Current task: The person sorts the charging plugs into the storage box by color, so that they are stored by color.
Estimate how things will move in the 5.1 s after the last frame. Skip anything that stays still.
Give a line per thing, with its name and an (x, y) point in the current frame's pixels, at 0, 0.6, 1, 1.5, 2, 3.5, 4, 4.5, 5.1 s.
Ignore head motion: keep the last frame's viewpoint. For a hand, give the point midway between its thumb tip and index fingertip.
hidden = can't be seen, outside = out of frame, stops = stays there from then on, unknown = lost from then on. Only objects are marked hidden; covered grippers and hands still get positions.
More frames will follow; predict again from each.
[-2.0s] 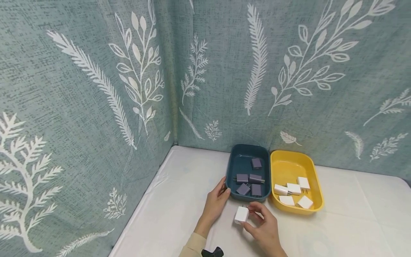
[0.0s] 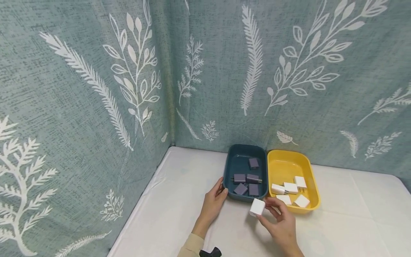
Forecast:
white charging plug: (258, 208) (262, 203) (267, 199) (271, 194) (280, 185) (290, 171) (291, 170) (291, 167) (290, 165)
right hand: (252, 205) (257, 200) (262, 196) (266, 191) (274, 183) (284, 168) (284, 167) (285, 165) (283, 161)

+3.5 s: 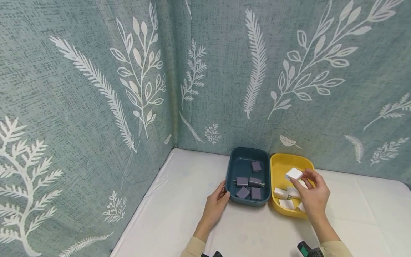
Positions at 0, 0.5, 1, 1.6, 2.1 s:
white charging plug: (293, 175) (294, 174) (294, 171) (293, 169) (280, 175)

